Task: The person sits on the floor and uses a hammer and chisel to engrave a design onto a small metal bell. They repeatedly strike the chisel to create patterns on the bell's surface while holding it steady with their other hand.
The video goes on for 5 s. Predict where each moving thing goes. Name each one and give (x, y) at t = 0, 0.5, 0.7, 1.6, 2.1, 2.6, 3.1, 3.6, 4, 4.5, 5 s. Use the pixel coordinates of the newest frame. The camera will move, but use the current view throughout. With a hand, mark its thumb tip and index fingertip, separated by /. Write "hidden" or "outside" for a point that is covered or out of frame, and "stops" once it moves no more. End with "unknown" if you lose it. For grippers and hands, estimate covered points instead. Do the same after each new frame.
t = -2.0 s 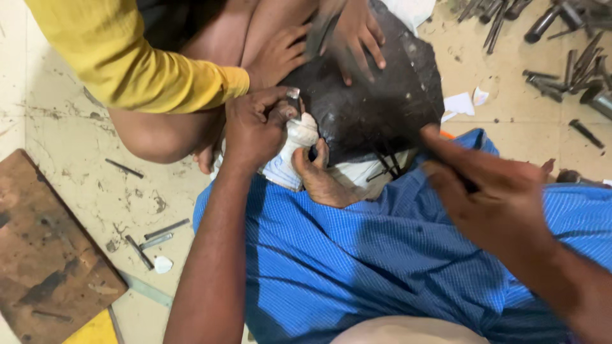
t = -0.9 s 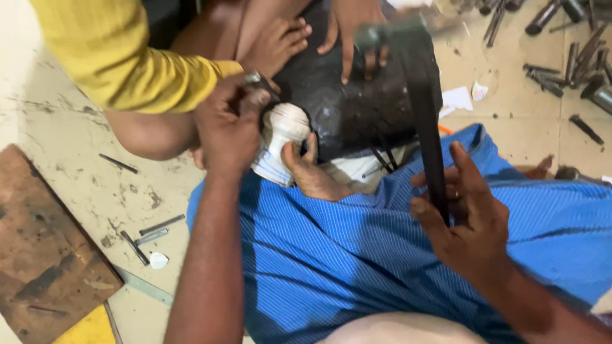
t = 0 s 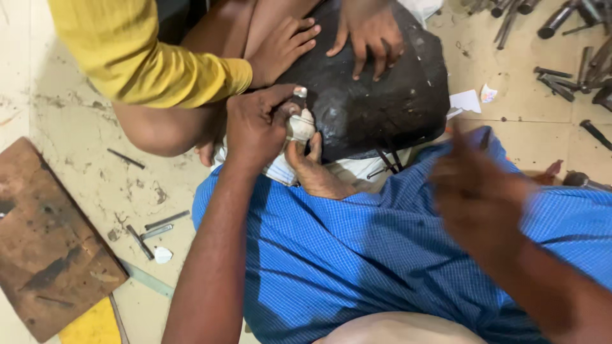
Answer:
hammer with dark handle: (440, 91) (407, 93) (361, 132) (389, 125) (378, 99) (434, 65) (426, 66) (428, 78) (467, 77) (398, 108) (375, 129)
small steel chisel: (299, 98) (302, 96) (302, 93) (308, 97) (273, 79) (278, 91) (285, 90) (294, 90) (300, 87) (300, 97) (293, 106)
left hand: (290, 100)/(296, 83) (294, 106)/(300, 89) (294, 103)/(301, 81) (291, 108)/(299, 85) (275, 91)/(277, 76) (280, 102)/(284, 91) (282, 98)/(288, 83) (290, 96)/(290, 80) (289, 100)/(293, 83) (294, 102)/(300, 83) (278, 111)/(282, 94)
right hand: (434, 178)/(443, 114) (423, 166)/(432, 125) (411, 180)/(419, 142) (399, 187)/(407, 151) (416, 171)/(415, 129) (467, 120)/(454, 135) (427, 120)/(412, 77) (436, 144)/(441, 102) (437, 150)/(445, 109) (421, 173)/(434, 134) (410, 193)/(417, 161)

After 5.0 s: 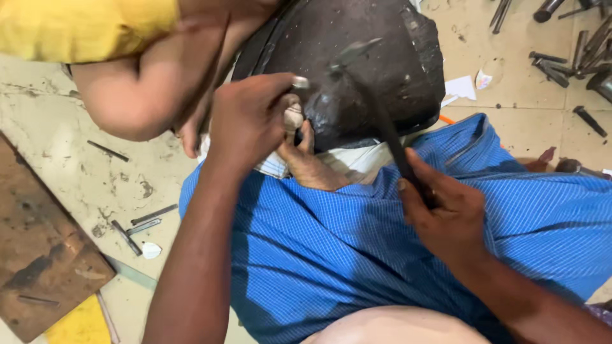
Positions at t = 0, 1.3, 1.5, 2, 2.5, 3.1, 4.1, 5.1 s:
hammer with dark handle: (380, 117) (414, 111) (424, 73) (384, 90) (409, 114) (406, 135) (416, 124) (405, 94)
small steel chisel: (297, 88) (257, 80) (270, 77) (286, 89) (289, 92) (298, 93) (229, 118) (265, 85)
white carved bell-shaped shell: (285, 136) (285, 136) (285, 136) (285, 136) (285, 136) (285, 136) (275, 119) (285, 140)
left hand: (282, 92)/(287, 75) (263, 89)/(260, 74) (274, 88)/(276, 78) (282, 91)/(286, 75) (285, 95)/(286, 78) (293, 101)/(296, 81) (238, 108)/(218, 94) (271, 96)/(271, 81)
right hand: (412, 183)/(421, 151) (441, 191)/(449, 152) (468, 170)/(473, 131) (432, 162)/(426, 126) (419, 177)/(425, 155) (406, 195)/(413, 177) (420, 191)/(431, 164) (428, 183)/(437, 132)

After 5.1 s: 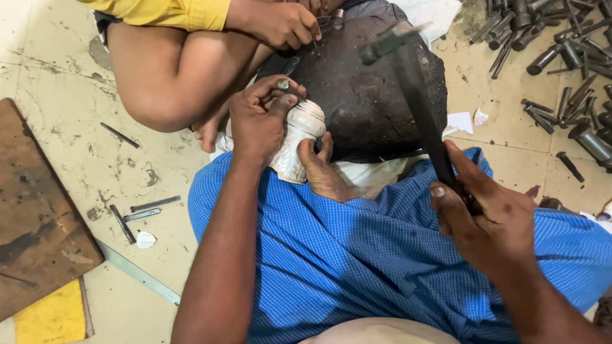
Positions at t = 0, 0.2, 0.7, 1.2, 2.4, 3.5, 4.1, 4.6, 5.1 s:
hammer with dark handle: (421, 110) (411, 100) (357, 99) (398, 86) (401, 136) (426, 144) (360, 117) (412, 137) (382, 144)
small steel chisel: (288, 90) (284, 95) (287, 101) (302, 97) (322, 107) (275, 78) (313, 93) (319, 108) (332, 104)
left hand: (292, 100)/(295, 86) (292, 104)/(297, 93) (292, 103)/(299, 94) (298, 104)/(306, 97) (315, 110)/(323, 94) (292, 100)/(299, 86) (304, 100)/(310, 93) (309, 114)/(321, 96) (320, 123)/(336, 103)
right hand: (437, 192)/(447, 146) (448, 187)/(458, 136) (421, 165)/(407, 112) (442, 174)/(445, 132) (422, 198)/(430, 182) (414, 212)/(433, 184) (417, 179)/(416, 144) (413, 196)/(419, 177) (399, 203)/(412, 180)

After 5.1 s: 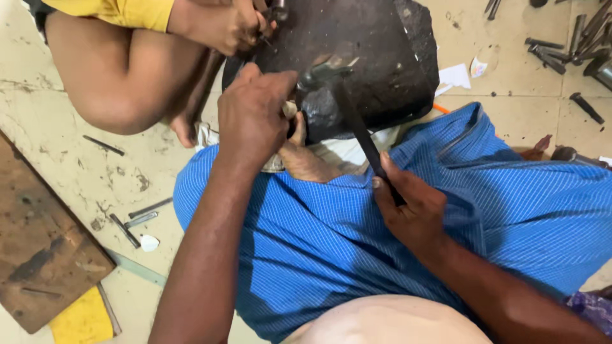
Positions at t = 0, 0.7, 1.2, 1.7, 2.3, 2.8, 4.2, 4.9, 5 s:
hammer with dark handle: (356, 124) (389, 116) (390, 114) (386, 66) (387, 97) (392, 106) (392, 116) (390, 76) (334, 98)
small steel chisel: (292, 91) (223, 131) (251, 83) (273, 81) (283, 86) (288, 88) (229, 92) (268, 90) (269, 84)
left hand: (284, 114)/(294, 90) (229, 125)/(227, 122) (252, 95)/(254, 85) (276, 90)/(277, 85) (279, 93)/(280, 80) (280, 102)/(285, 83) (238, 104)/(236, 92) (269, 92)/(269, 86) (272, 87)/(270, 80)
right hand: (384, 184)/(392, 159) (395, 178)/(402, 149) (402, 184)/(411, 152) (408, 156)/(413, 108) (405, 166)/(405, 140) (400, 178)/(409, 158) (403, 183)/(414, 154) (396, 161)/(403, 122) (386, 165)/(384, 128)

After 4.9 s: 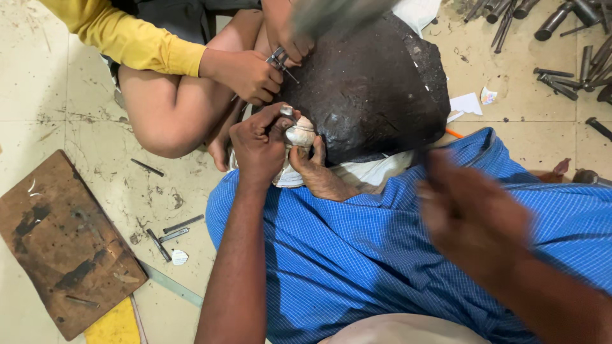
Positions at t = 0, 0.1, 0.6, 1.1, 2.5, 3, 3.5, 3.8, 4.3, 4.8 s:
hammer with dark handle: (392, 100) (345, 121) (411, 119) (385, 137) (353, 123) (361, 138) (369, 147) (410, 135) (410, 133) (406, 137)
small steel chisel: (287, 115) (287, 110) (295, 116) (302, 120) (291, 118) (304, 116) (313, 123) (261, 115) (244, 129) (270, 104)
left hand: (288, 117)/(288, 112) (290, 112)/(289, 106) (290, 122)/(290, 109) (294, 124)/(299, 105) (289, 116)/(291, 105) (299, 125)/(300, 107) (308, 131)/(312, 112) (273, 133)/(269, 118) (249, 132)/(244, 129) (274, 116)/(273, 103)
right hand: (403, 177)/(406, 141) (395, 181)/(391, 147) (412, 188)/(418, 170) (409, 200)/(416, 180) (399, 183)/(395, 149) (400, 196)/(401, 175) (395, 198)/(400, 172) (411, 196)/(419, 166) (415, 196)/(423, 165) (421, 203)/(428, 171)

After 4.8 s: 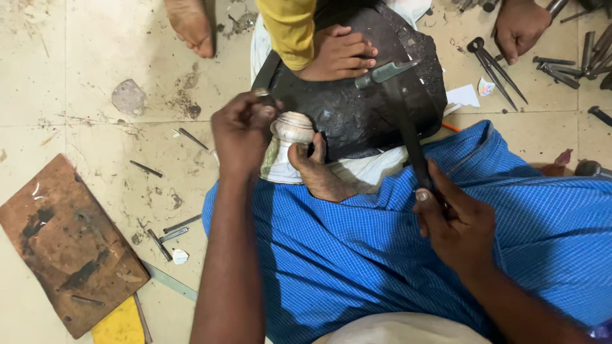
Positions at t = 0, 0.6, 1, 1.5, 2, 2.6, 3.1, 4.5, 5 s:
hammer with dark handle: (405, 129) (352, 116) (356, 98) (365, 113) (369, 123) (403, 120) (405, 107) (413, 113) (365, 132)
small steel chisel: (265, 98) (291, 108) (283, 104) (293, 116) (294, 112) (226, 130) (243, 111) (286, 117) (296, 120)
left hand: (270, 110)/(269, 97) (290, 111)/(290, 98) (285, 111)/(289, 98) (290, 115)/(291, 100) (288, 115)/(288, 103) (241, 130)/(242, 129) (254, 120)/(250, 108) (284, 126)/(285, 112) (294, 121)/(295, 106)
right hand: (421, 197)/(429, 164) (412, 170)/(404, 130) (414, 159)/(404, 119) (409, 161)/(403, 115) (409, 181)/(408, 144) (423, 188)/(429, 151) (429, 188)/(436, 151) (419, 188)/(425, 169) (416, 188)/(421, 169)

